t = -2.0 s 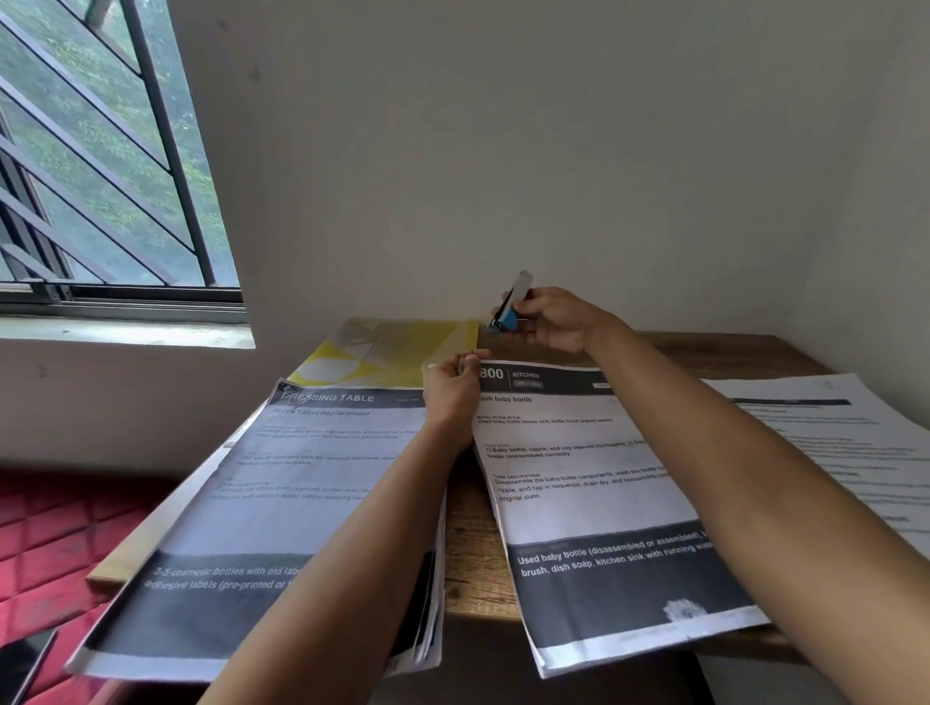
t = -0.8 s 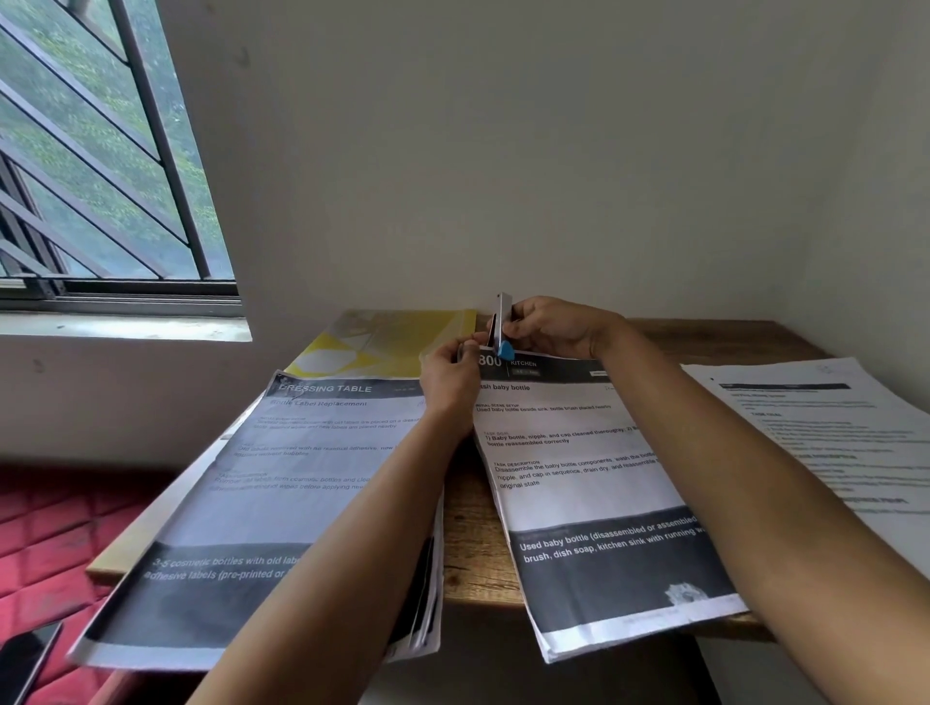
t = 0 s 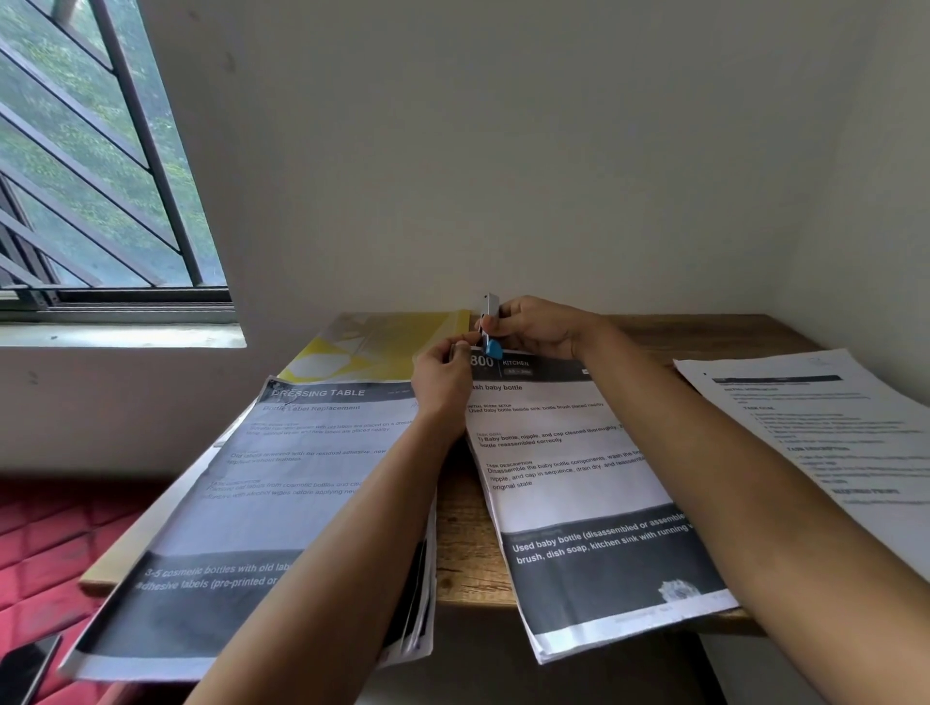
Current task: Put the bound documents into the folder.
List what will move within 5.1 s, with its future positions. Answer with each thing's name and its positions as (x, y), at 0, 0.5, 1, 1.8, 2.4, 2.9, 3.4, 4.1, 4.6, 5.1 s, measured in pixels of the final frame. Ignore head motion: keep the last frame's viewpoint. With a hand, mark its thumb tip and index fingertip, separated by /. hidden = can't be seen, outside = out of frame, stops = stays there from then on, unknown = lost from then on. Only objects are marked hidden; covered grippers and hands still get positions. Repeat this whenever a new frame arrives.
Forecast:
blue and silver stapler: (490, 326) (489, 323) (490, 321) (535, 338) (578, 357) stops
dark-banded kitchen document: (581, 483) (581, 483) (582, 483) (582, 479) (609, 495) (796, 645) outside stops
white printed document packet: (828, 436) (828, 436) (828, 436) (828, 436) (828, 436) (828, 436) (828, 436) (814, 405) (746, 282) (752, 288)
left hand: (464, 346)/(482, 338) (512, 344)/(493, 365) (502, 358)/(486, 362) (487, 358)/(483, 359) (490, 344)/(476, 332) (592, 349)/(577, 329) (850, 440)/(771, 412) (760, 410)/(751, 397) (690, 263)/(669, 255) (703, 120)/(691, 137)
right hand: (477, 324)/(472, 339) (479, 327)/(473, 333) (479, 321)/(475, 328) (536, 349)/(533, 328) (570, 319)/(564, 320) (833, 352)/(832, 364) outside outside (892, 313)/(870, 298) outside/(901, 198)

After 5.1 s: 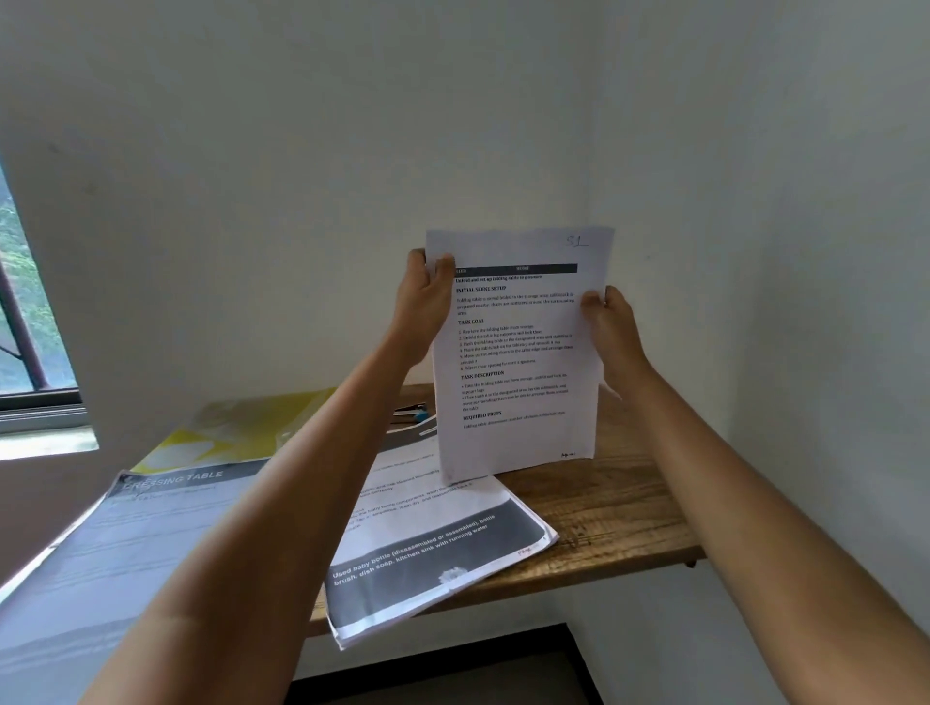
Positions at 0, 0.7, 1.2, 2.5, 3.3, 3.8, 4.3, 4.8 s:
white printed document packet: (517, 353) (516, 354) (518, 358) (517, 355) (507, 348) (502, 347) (507, 401) (509, 443)
left hand: (445, 254)/(444, 262) (442, 223)/(463, 230) (446, 228)/(469, 228) (440, 223)/(458, 226) (447, 398)/(456, 399) (446, 388)/(459, 388) (426, 355)/(446, 357) (394, 349)/(407, 341)
right hand: (588, 296)/(576, 295) (601, 238)/(586, 240) (518, 236)/(507, 244) (582, 347)/(562, 346) (580, 362)/(562, 367) (579, 394)/(564, 381) (592, 434)/(574, 424) (603, 464)/(581, 460)

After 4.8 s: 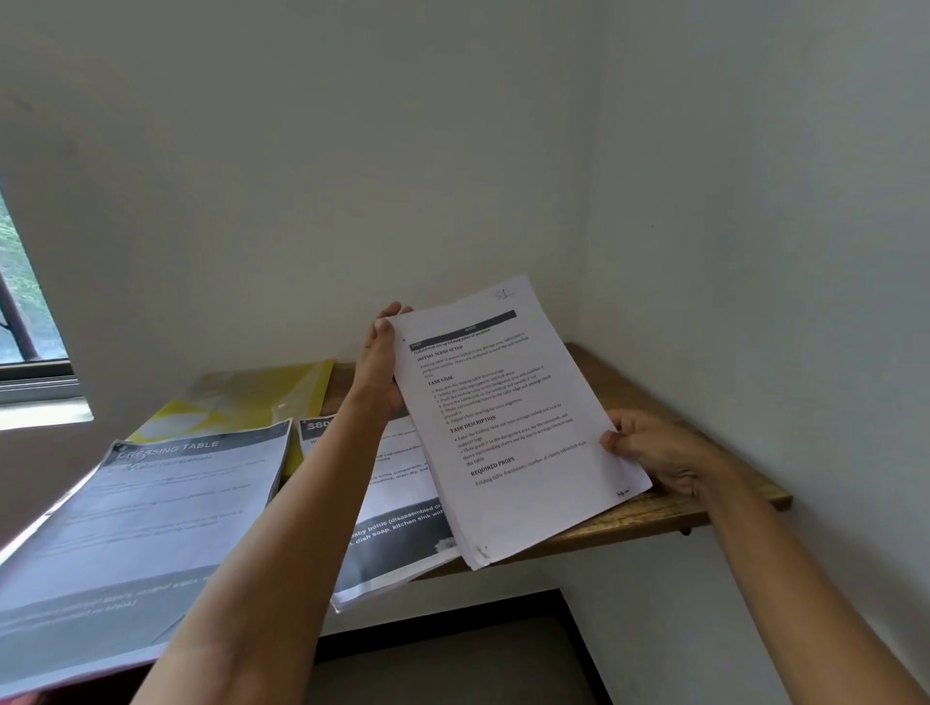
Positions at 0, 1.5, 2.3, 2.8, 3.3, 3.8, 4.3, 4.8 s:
blue and silver stapler: hidden hidden (395, 380) (400, 358) (435, 345) (427, 356) (415, 359) (414, 359)
white printed document packet: (507, 414) (512, 461) (503, 485) stops
left hand: (390, 319)/(403, 310) (391, 376)/(406, 374) (400, 387)/(407, 381) (400, 388)/(408, 380) (402, 382)/(404, 373) (401, 379)/(395, 372) (406, 380)/(400, 369) (410, 379)/(404, 367)
right hand: (601, 435)/(579, 431) (521, 371)/(514, 373) (420, 374)/(422, 361) (415, 369)/(416, 364) (434, 355)/(427, 353) (427, 367)/(423, 362) (416, 370)/(409, 370) (415, 369)/(408, 369)

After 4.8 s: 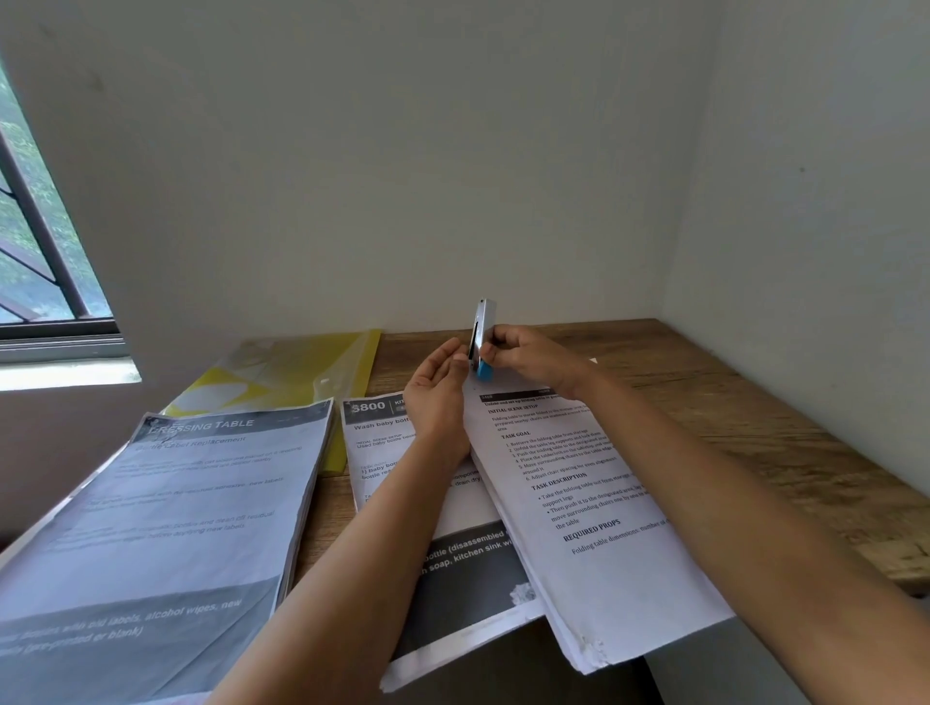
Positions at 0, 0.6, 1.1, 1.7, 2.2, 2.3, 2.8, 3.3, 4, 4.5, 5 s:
blue and silver stapler: (481, 339) (486, 333) (483, 337) (575, 336) (573, 356) (571, 355) hidden hidden (584, 365) stops
dark-banded kitchen document: (465, 513) (465, 513) (465, 513) (465, 513) (465, 513) (465, 513) (465, 513) (465, 513) (465, 513) (443, 636) (361, 630)
white printed document packet: (577, 494) (578, 491) (577, 491) (578, 486) (578, 484) (578, 483) (592, 452) (567, 430) (478, 479) (476, 481) (310, 424)
left hand: (471, 361)/(465, 345) (494, 368)/(482, 378) (500, 373)/(482, 380) (467, 373)/(469, 376) (465, 373)/(469, 378) (464, 373)/(467, 377) (466, 361)/(468, 358) (407, 309)/(406, 327) (432, 395)/(404, 419) (385, 474)/(371, 448) (196, 405)/(203, 372)
right hand: (478, 349)/(468, 347) (480, 343)/(471, 343) (476, 347)/(471, 346) (580, 345)/(585, 343) (589, 359)/(586, 352) (591, 344)/(592, 348) (638, 364)/(631, 387) (630, 383)/(617, 377) (521, 416)/(530, 427) (539, 440)/(548, 431) (407, 397)/(396, 376)

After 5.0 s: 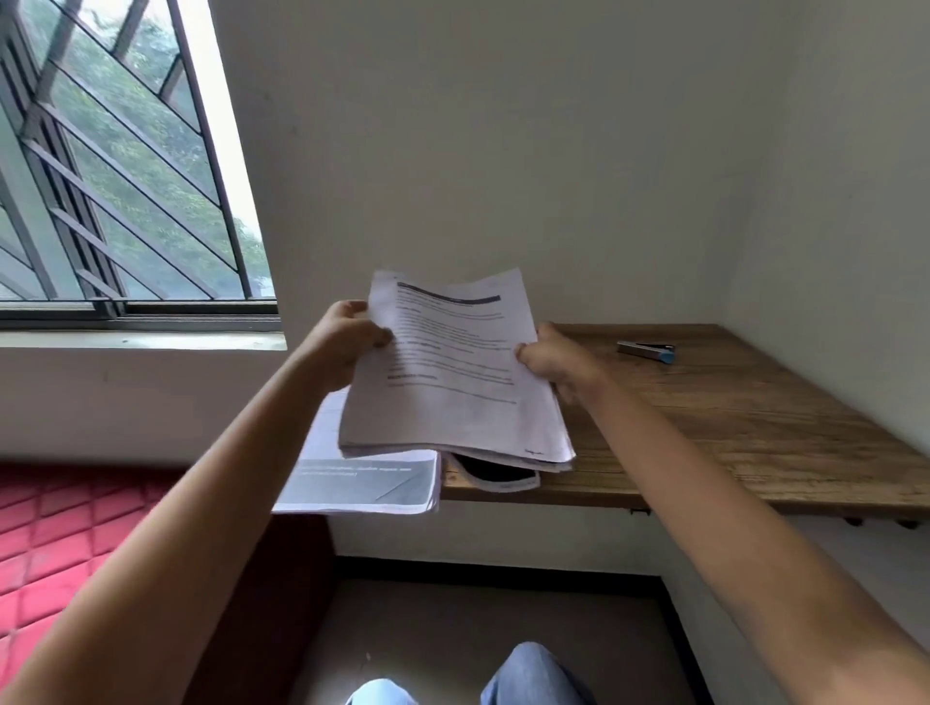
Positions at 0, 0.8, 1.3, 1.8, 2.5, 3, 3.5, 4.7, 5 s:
white printed document packet: (452, 363) (364, 434) (387, 425) (517, 267) (548, 298) (581, 296) (602, 399) (580, 414) (578, 410)
left hand: (385, 344)/(394, 322) (332, 406)/(297, 412) (314, 401)/(321, 402) (443, 279)/(443, 270) (478, 164)/(489, 159) (480, 153)/(500, 150) (515, 299)/(526, 296) (546, 382)/(529, 365) (548, 382)/(531, 363)
right hand: (517, 351)/(508, 338) (409, 427)/(445, 396) (453, 415)/(464, 378) (596, 297)/(574, 264) (641, 170)/(621, 190) (666, 141)/(654, 170) (644, 282)/(634, 296) (588, 351)/(592, 356) (577, 392)/(593, 370)

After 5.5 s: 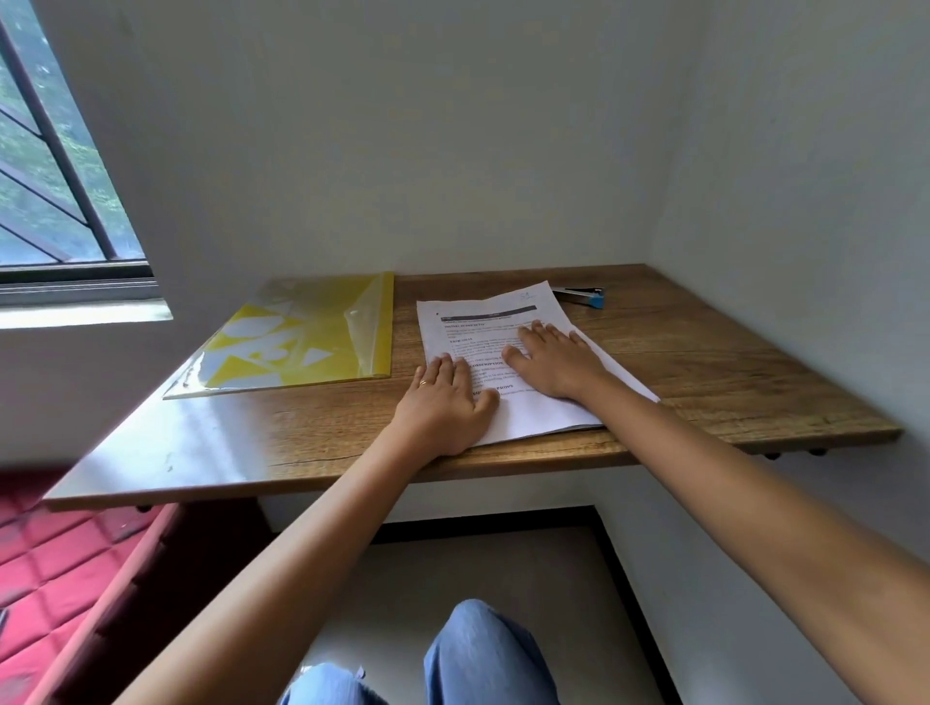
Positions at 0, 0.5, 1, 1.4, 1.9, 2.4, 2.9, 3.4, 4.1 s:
yellow plastic folder: (298, 333) (298, 333) (298, 333) (298, 333) (298, 333) (291, 344) (288, 374) stops
left hand: (489, 384)/(459, 350) (488, 388)/(458, 352) (490, 389)/(456, 352) (484, 359)/(436, 335) (451, 339)/(418, 333) (340, 389)/(320, 370) (314, 353)/(306, 324) (313, 352)/(319, 340) (314, 357)/(319, 338)
right hand: (504, 348)/(520, 321) (510, 370)/(518, 339) (545, 365)/(584, 338) (569, 333)/(594, 316) (563, 354)/(583, 328) (364, 332)/(380, 300) (329, 358)/(349, 344) (325, 343)/(357, 343) (347, 332)/(360, 333)

